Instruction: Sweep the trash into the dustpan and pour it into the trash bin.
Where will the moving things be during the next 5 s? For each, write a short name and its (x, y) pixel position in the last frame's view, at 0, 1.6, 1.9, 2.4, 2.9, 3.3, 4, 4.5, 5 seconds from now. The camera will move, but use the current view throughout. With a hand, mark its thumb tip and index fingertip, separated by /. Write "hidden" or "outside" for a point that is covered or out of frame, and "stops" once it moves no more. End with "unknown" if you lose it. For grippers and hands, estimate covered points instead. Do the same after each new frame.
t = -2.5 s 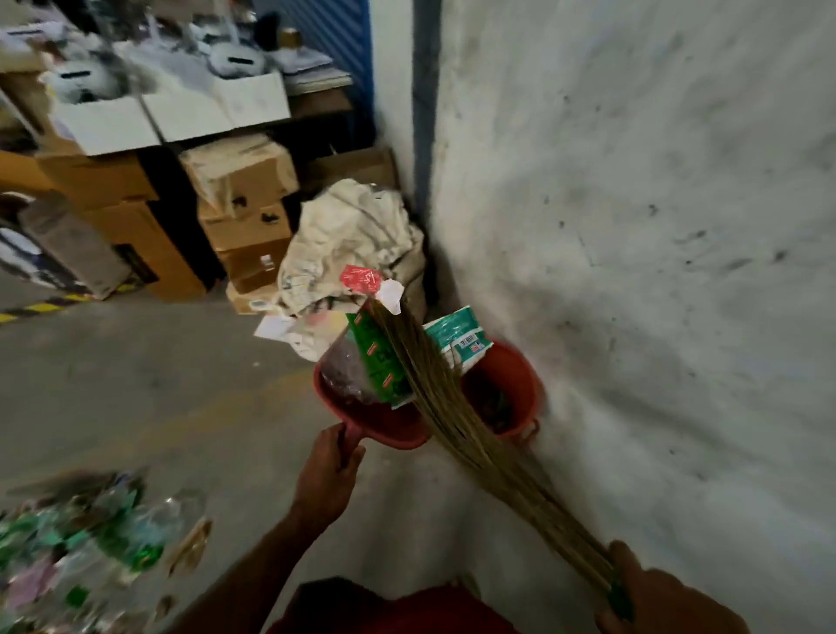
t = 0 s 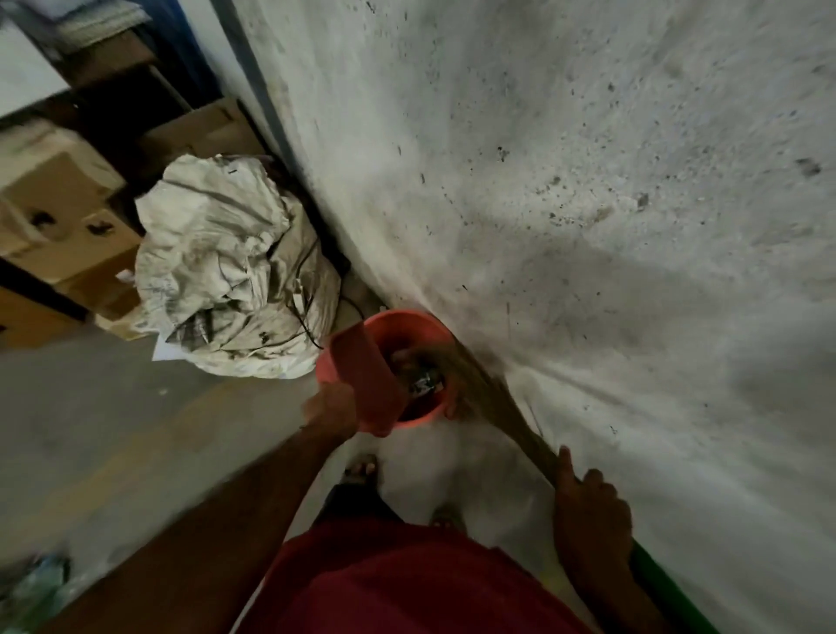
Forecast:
red plastic dustpan: (363, 376) outside outside outside outside outside outside outside outside
grass broom with green handle: (516, 425) outside outside outside outside outside outside outside outside
left hand: (403, 379)/(403, 355) outside outside outside outside outside outside outside outside
right hand: (555, 498)/(568, 441) outside outside outside outside outside outside outside (21, 533)/outside

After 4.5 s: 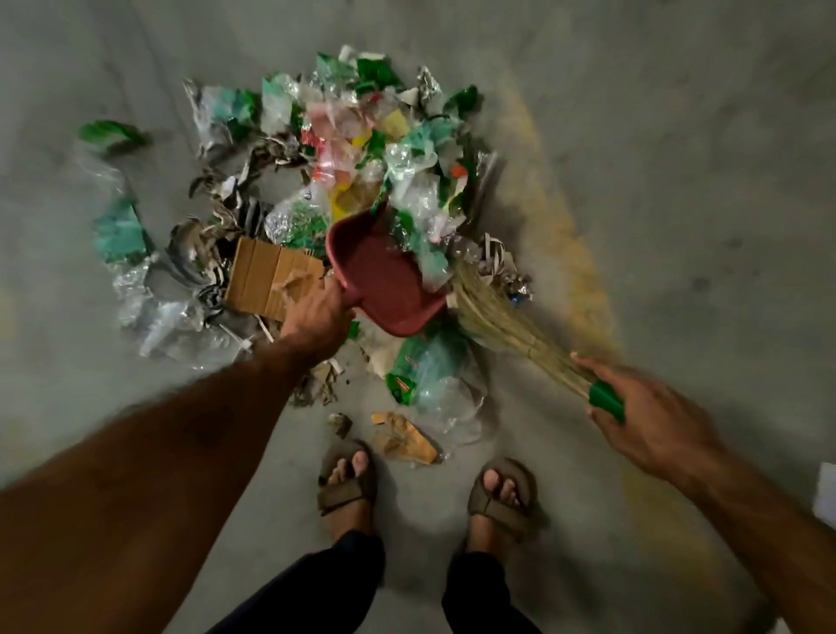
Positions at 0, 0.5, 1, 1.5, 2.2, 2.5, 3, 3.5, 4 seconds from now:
red plastic dustpan: (383, 275) (341, 302) (328, 338) (309, 339) hidden hidden hidden hidden hidden
grass broom with green handle: (529, 342) (513, 420) (501, 454) (490, 522) hidden hidden hidden hidden hidden
bunch of clear and green plastic wrappers: (425, 209) (382, 221) (368, 249) (380, 258) (241, 170) (207, 113) (270, 251) (649, 517) outside
left hand: (352, 310)/(344, 294) (322, 362)/(308, 345) (322, 391)/(304, 376) (306, 413)/(288, 399) unknown
right hand: (585, 409)/(573, 348) (661, 598)/(619, 483) outside/(601, 519) outside/(641, 603) unknown

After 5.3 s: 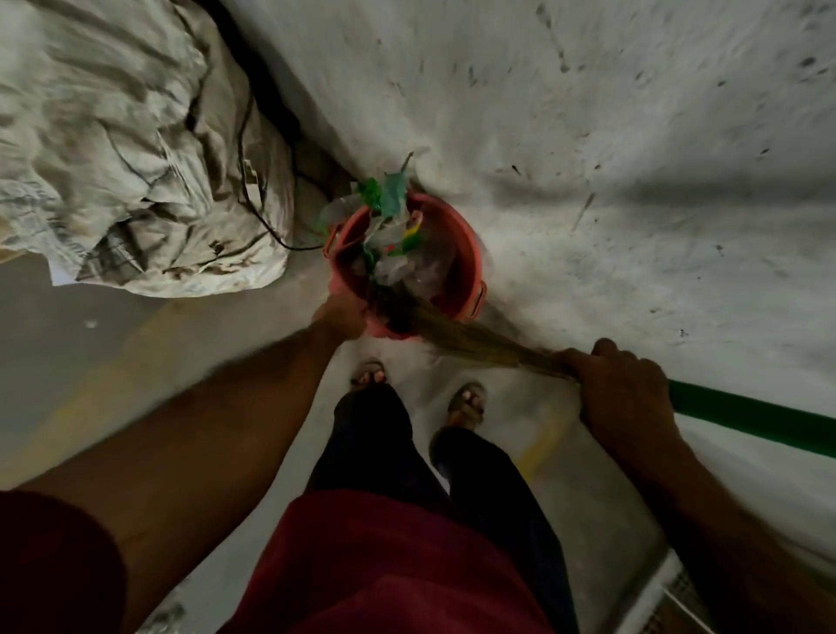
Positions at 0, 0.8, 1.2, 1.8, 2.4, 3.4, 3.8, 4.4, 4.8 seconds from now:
red plastic dustpan: (379, 285) (368, 294) (361, 299) (379, 292) (398, 327) outside outside outside outside
grass broom with green handle: (522, 356) (565, 286) (476, 320) (541, 294) (605, 309) outside outside outside outside
bunch of clear and green plastic wrappers: (392, 238) (408, 274) (408, 274) (408, 274) (408, 274) hidden hidden hidden hidden
right hand: (577, 373)/(554, 354) (638, 367)/(621, 304) (492, 327)/(495, 330) (588, 372)/(602, 348) (671, 411)/(674, 386) outside outside outside outside/(42, 611)

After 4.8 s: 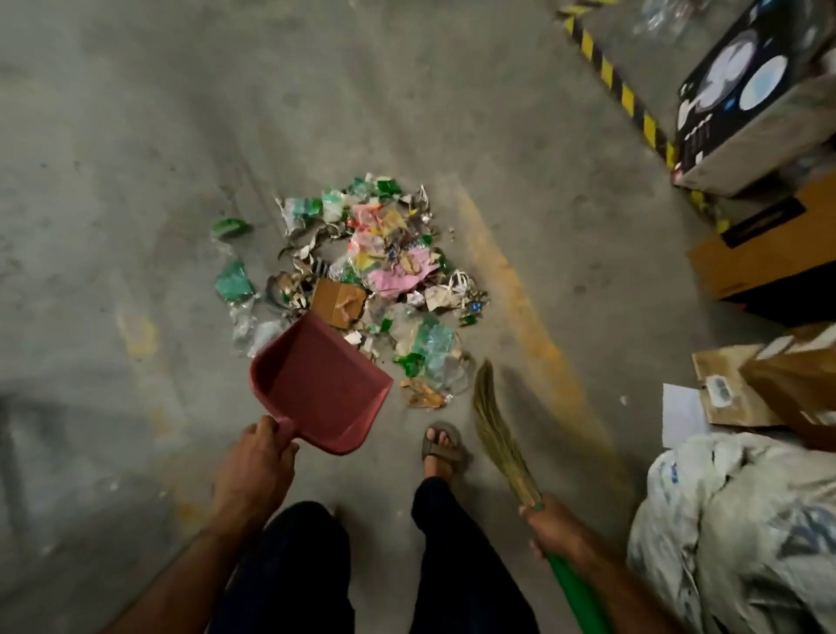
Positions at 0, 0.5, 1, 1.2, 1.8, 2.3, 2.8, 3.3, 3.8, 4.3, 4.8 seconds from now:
red plastic dustpan: (321, 384) (369, 382) (362, 365) (362, 367) (389, 341) (386, 349) (359, 357) (310, 356) (378, 533) outside outside
grass broom with green handle: (512, 464) (454, 416) (492, 384) (489, 351) (459, 345) (449, 379) (461, 391) (446, 464) outside outside outside
bunch of clear plastic and paper scraps: (434, 344) (429, 328) (420, 314) (420, 314) (417, 326) (407, 346) (380, 341) (334, 336) (414, 548) outside outside
small orange-brown scrap: (423, 393) (405, 378) (455, 367) stops
left hand: (294, 447)/(281, 443) (354, 420)/(341, 414) (345, 401)/(332, 396) (344, 392)/(333, 388) (373, 351)/(368, 347) (378, 377)/(370, 368) (354, 393)/(341, 384) (304, 405)/(288, 394) (322, 587)/(314, 554) outside outside
right hand: (525, 514)/(532, 521) (465, 444)/(464, 436) (516, 470)/(526, 438) (509, 430)/(519, 395) (487, 381)/(486, 360) (490, 444)/(485, 406) (542, 487)/(555, 479) outside/(578, 602) outside unknown

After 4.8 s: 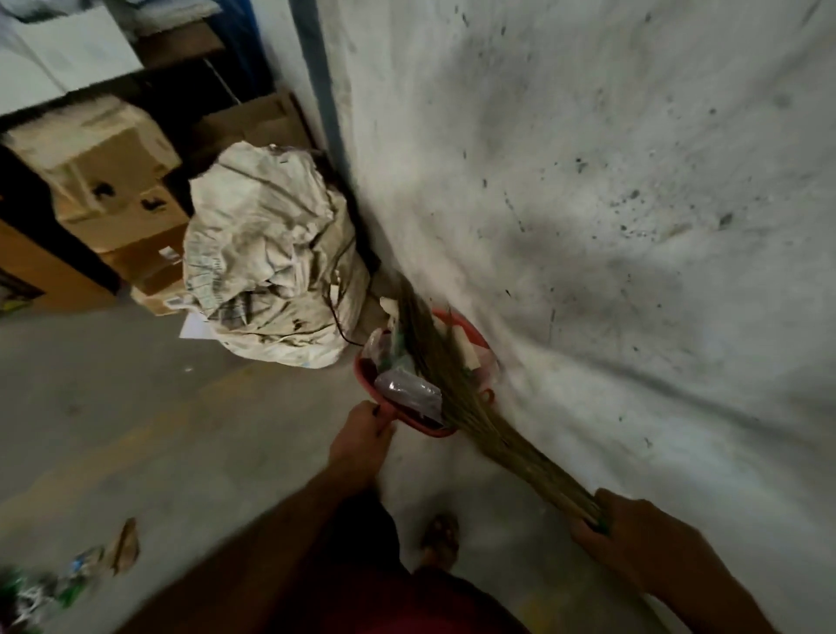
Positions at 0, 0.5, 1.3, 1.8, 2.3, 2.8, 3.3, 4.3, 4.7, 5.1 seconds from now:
red plastic dustpan: (405, 390) (412, 352) (395, 311) (381, 308) (343, 331) (349, 317) (367, 327) outside outside outside
grass broom with green handle: (496, 438) (476, 383) (504, 355) (501, 374) (475, 392) (470, 391) (474, 376) (107, 609) outside outside
bunch of clear plastic and paper scraps: (411, 373) (427, 367) (432, 372) (432, 372) (432, 372) (432, 372) (432, 372) (432, 372) hidden hidden
left hand: (393, 425)/(382, 420) (416, 365)/(414, 364) (383, 331)/(383, 332) (368, 323)/(369, 325) (318, 363)/(325, 355) (315, 350)/(332, 341) (339, 357)/(346, 350) outside outside outside
right hand: (563, 517)/(587, 521) (511, 427)/(531, 430) (518, 412)/(534, 385) (531, 428)/(542, 402) (511, 434)/(507, 417) (507, 445)/(507, 435) (494, 449)/(509, 422) (256, 627)/(246, 586) outside outside

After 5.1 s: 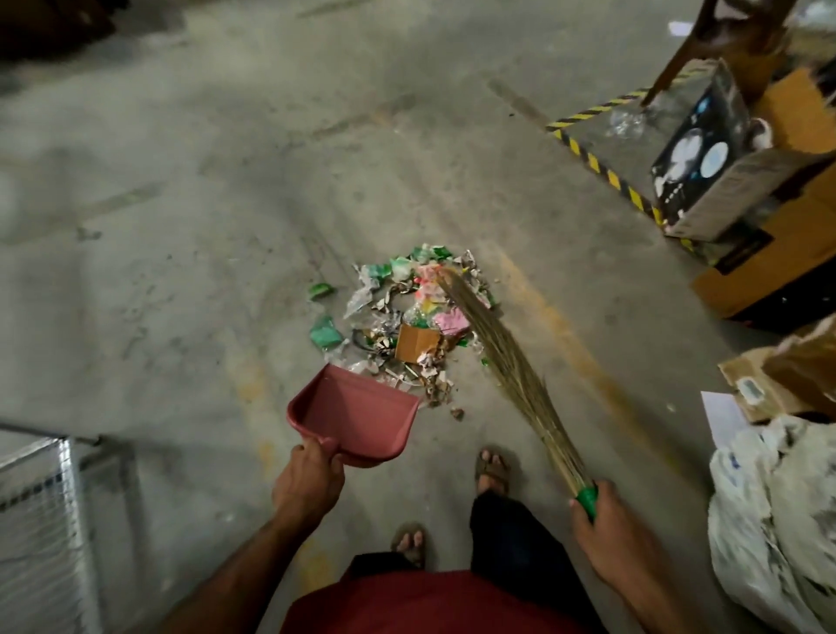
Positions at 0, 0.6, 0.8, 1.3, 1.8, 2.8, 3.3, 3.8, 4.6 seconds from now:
red plastic dustpan: (355, 414) (394, 342) (396, 335) (364, 355) (370, 341) (373, 318) (360, 286) (385, 304) outside
grass broom with green handle: (529, 392) (500, 298) (482, 288) (428, 306) (415, 320) (436, 288) (438, 283) (464, 360) outside
bunch of grey strips and clear film: (375, 329) (375, 329) (375, 329) (375, 329) (377, 329) (375, 288) (378, 239) (438, 252) outside
flat brown cardboard piece: (418, 344) (418, 344) (418, 344) (418, 344) (413, 351) (414, 367) (415, 377) stops
left hand: (338, 454)/(332, 449) (390, 369)/(388, 371) (390, 355)/(388, 359) (358, 370)/(354, 371) (361, 356)/(355, 356) (370, 346)/(360, 348) (348, 324)/(336, 320) (355, 348)/(346, 340) outside
right hand: (572, 502)/(591, 503) (549, 347)/(547, 322) (528, 327)/(524, 302) (462, 336)/(455, 315) (448, 333)/(437, 320) (508, 318)/(487, 287) (517, 349)/(501, 305) (526, 507)/(535, 428) outside

